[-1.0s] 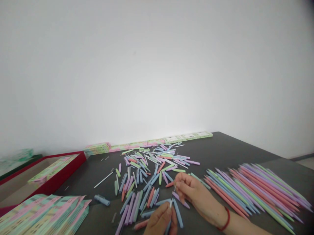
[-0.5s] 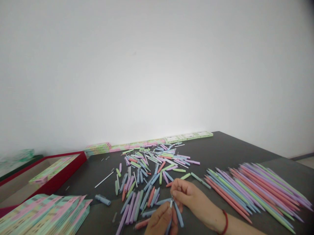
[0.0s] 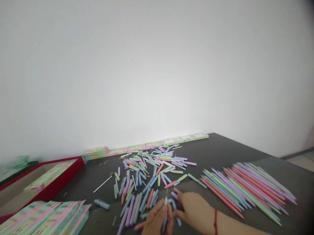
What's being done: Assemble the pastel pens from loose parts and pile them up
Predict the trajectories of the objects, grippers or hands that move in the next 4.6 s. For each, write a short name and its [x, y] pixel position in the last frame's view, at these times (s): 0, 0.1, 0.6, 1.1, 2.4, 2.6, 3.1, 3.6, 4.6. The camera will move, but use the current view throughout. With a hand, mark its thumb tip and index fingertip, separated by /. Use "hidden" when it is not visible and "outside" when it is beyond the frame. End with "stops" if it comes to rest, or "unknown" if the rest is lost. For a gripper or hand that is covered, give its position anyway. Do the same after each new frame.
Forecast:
blue pen barrel with refill: hidden [164, 223] [166, 224] [167, 226] [166, 218] [165, 217] [162, 212] [165, 214] [166, 215]
blue pen tip section: [176, 210] [174, 206] [175, 181] [175, 186] [170, 199] [169, 201] [172, 203] [173, 212] [175, 210]
right hand: [176, 209]/[179, 206] [178, 211]/[178, 207] [175, 177]/[179, 187] [174, 183]/[178, 189] [172, 200]/[175, 204] [172, 205]/[171, 207] [174, 207]/[176, 207] [175, 207]/[181, 215] [176, 216]/[179, 215]

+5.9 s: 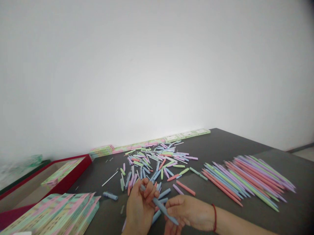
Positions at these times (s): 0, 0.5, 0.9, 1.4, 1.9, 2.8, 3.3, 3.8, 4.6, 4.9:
blue pen barrel with refill: [155, 200] [156, 196] [212, 187] stops
blue pen tip section: [172, 219] [175, 214] [205, 210] [236, 206] stops
green pen barrel: [198, 174] [198, 174] [198, 174] [194, 171] [172, 183] [178, 215] [178, 215] [178, 215] [170, 199] [165, 200]
left hand: [146, 180]/[146, 185] [139, 179]/[143, 177] [134, 180]/[137, 173] [137, 179]/[140, 175] [162, 194]/[162, 183] [177, 222]/[181, 216] unknown
right hand: [166, 214]/[165, 221] [170, 209]/[172, 215] [226, 196]/[224, 196] [197, 174]/[198, 172] [171, 172]/[172, 184] [175, 189]/[175, 191] [163, 173]/[164, 171] [163, 179]/[160, 170] [173, 185]/[172, 185] [173, 184]/[174, 188]

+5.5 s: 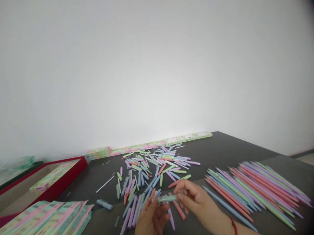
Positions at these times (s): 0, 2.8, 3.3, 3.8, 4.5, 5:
green pen barrel: [166, 198] hidden [155, 205] [156, 205] [157, 206] [158, 207]
right hand: [176, 193]/[176, 196] [173, 206]/[173, 211] [146, 171]/[147, 167] [151, 171]/[153, 169] [166, 194]/[169, 197] [167, 197]/[170, 199]

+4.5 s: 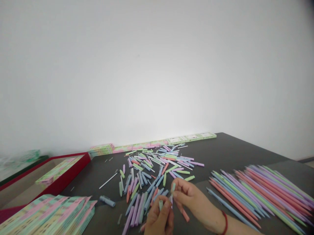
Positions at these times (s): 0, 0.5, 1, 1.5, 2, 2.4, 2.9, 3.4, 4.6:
green pen barrel: [161, 206] [162, 207] [163, 205] [167, 208] [173, 212] [177, 222] [175, 220] [175, 222] hidden
small green pen plunger: [173, 187] [172, 191] [172, 200] [176, 194] [175, 184] hidden hidden hidden hidden
left hand: [170, 199]/[170, 207] [170, 201]/[171, 210] [169, 199]/[172, 210] [172, 208]/[174, 213] [167, 216]/[172, 210] [168, 228]/[174, 219] stops
right hand: [171, 193]/[173, 197] [171, 196]/[174, 199] [172, 195]/[170, 200] [175, 188]/[176, 194] [173, 179]/[173, 182] [149, 167]/[149, 170] [149, 185]/[148, 190] [138, 192]/[132, 199] [142, 162]/[142, 163]

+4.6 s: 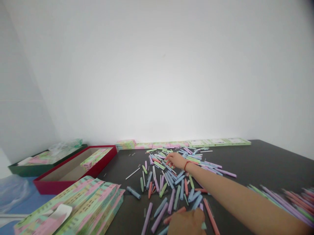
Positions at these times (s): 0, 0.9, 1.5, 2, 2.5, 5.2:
green pen barrel: hidden hidden [188, 203] [188, 206] [190, 213] [191, 208]
small green pen plunger: hidden hidden [207, 204] [211, 207] [215, 212] [187, 174]
right hand: [163, 161]/[163, 161] [192, 188]/[187, 188] [213, 205]/[201, 204] [214, 207]/[204, 207] [211, 210]/[207, 215] [186, 172]/[188, 178]

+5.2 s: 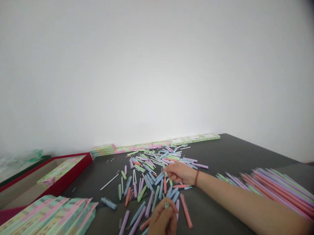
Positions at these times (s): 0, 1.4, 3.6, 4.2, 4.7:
green pen barrel: [167, 207] [161, 202] [159, 203] [164, 203] [165, 204]
white pen refill: hidden [164, 178] [172, 186] [176, 188] [177, 191]
left hand: [173, 205]/[175, 214] [168, 198]/[166, 197] [165, 194]/[170, 199] [167, 198]/[172, 205] [169, 200]/[174, 204]
right hand: [165, 171]/[166, 178] [174, 180]/[173, 182] unknown

